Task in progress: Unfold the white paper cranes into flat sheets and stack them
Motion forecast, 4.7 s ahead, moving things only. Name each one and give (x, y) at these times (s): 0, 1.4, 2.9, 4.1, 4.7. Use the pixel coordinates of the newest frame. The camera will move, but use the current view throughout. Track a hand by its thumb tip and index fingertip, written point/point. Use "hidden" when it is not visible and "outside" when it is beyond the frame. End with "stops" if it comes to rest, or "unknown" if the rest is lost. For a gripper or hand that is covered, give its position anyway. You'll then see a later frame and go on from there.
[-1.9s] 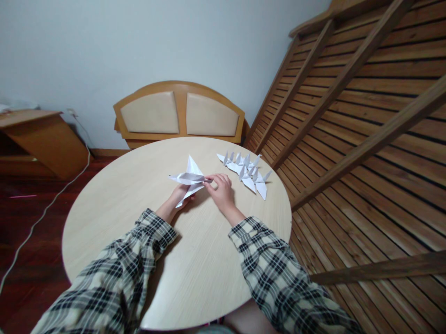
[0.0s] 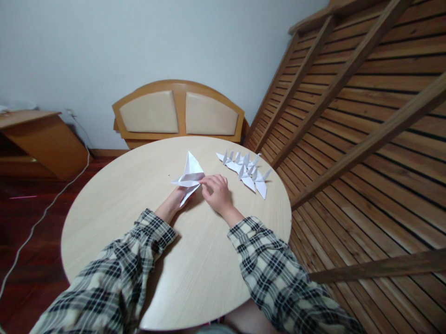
white paper crane: (191, 178) (197, 175) (192, 177) (193, 169) (200, 176)
right hand: (204, 186)/(198, 184) (208, 181)/(205, 181) (203, 185)/(198, 181) (210, 181)/(205, 179) (218, 177)/(213, 176)

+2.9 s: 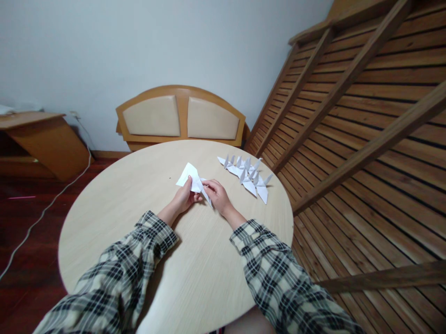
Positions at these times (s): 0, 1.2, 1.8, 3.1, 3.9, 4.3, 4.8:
white paper crane: (193, 181) (193, 172) (201, 179) (205, 178) (196, 183) (200, 186) (196, 187)
left hand: (193, 175)/(199, 185) (181, 170)/(200, 175) (200, 182)/(184, 166) (208, 190)/(204, 187) (206, 191)/(203, 185) (199, 184)/(196, 196) (194, 180)/(195, 185)
right hand: (204, 188)/(199, 185) (210, 185)/(206, 183) (219, 181)/(213, 180) (220, 180)/(216, 175) (215, 184)/(209, 183) (216, 185)/(208, 186) (210, 185)/(204, 182)

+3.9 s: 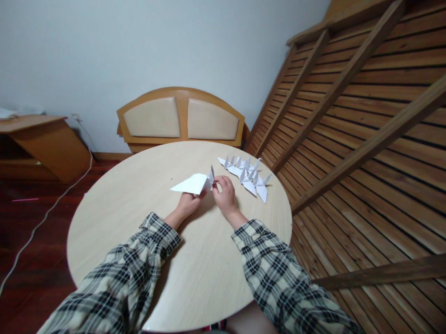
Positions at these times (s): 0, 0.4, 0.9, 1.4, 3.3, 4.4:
left hand: (207, 191)/(204, 185) (200, 184)/(198, 196) (196, 180)/(197, 185) (198, 186)/(198, 186) unknown
right hand: (216, 185)/(210, 183) (217, 185)/(209, 186) (211, 186)/(205, 183) (209, 186)/(203, 182) (206, 189)/(204, 186) (205, 185)/(204, 183)

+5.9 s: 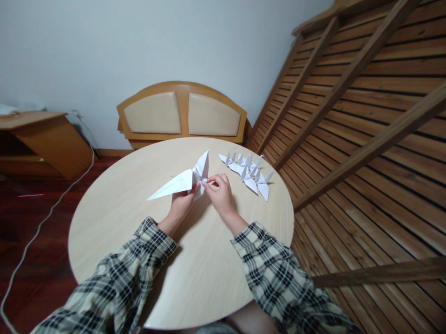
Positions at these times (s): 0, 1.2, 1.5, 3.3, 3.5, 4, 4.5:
right hand: (204, 182)/(206, 184) (203, 185)/(205, 178) (206, 185)/(205, 178) (214, 180)/(213, 178) (213, 182)/(212, 181) (215, 178)/(215, 178) (210, 177)/(201, 189)

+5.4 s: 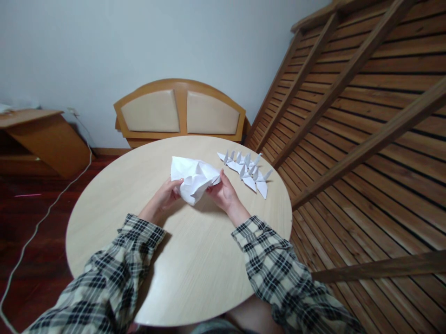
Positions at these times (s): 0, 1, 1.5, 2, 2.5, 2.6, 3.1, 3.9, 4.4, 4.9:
white paper crane: (194, 179) (195, 176) (191, 179) (185, 185) (184, 184) (185, 184) (189, 190) (187, 187) (186, 183) (200, 173)
right hand: (220, 168)/(211, 172) (212, 173)/(214, 178) (213, 171)/(215, 182) (207, 175)/(215, 187) (204, 180)/(203, 180) (204, 182)/(201, 177) (202, 183)/(197, 183) (202, 178)/(202, 179) (202, 181)/(203, 179) (213, 178)/(213, 174)

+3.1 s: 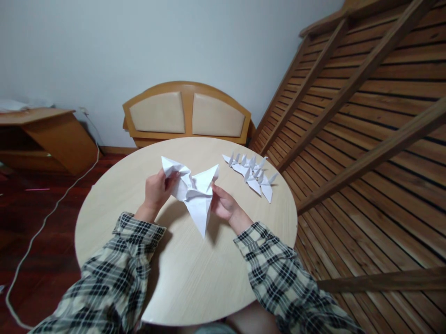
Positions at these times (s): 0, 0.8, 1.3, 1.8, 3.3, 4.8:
white paper crane: (194, 191) (193, 188) (191, 184) (205, 174) (208, 173) (206, 180)
left hand: (176, 176)/(170, 180) (180, 174)/(177, 177) (175, 171)/(178, 173) (204, 192)/(200, 171) (192, 174)/(191, 174) (185, 159)/(174, 168)
right hand: (208, 184)/(203, 185) (207, 179)/(207, 181) (207, 183)/(208, 181) (218, 180)/(218, 176) (218, 167)/(220, 176) (229, 154)/(230, 160)

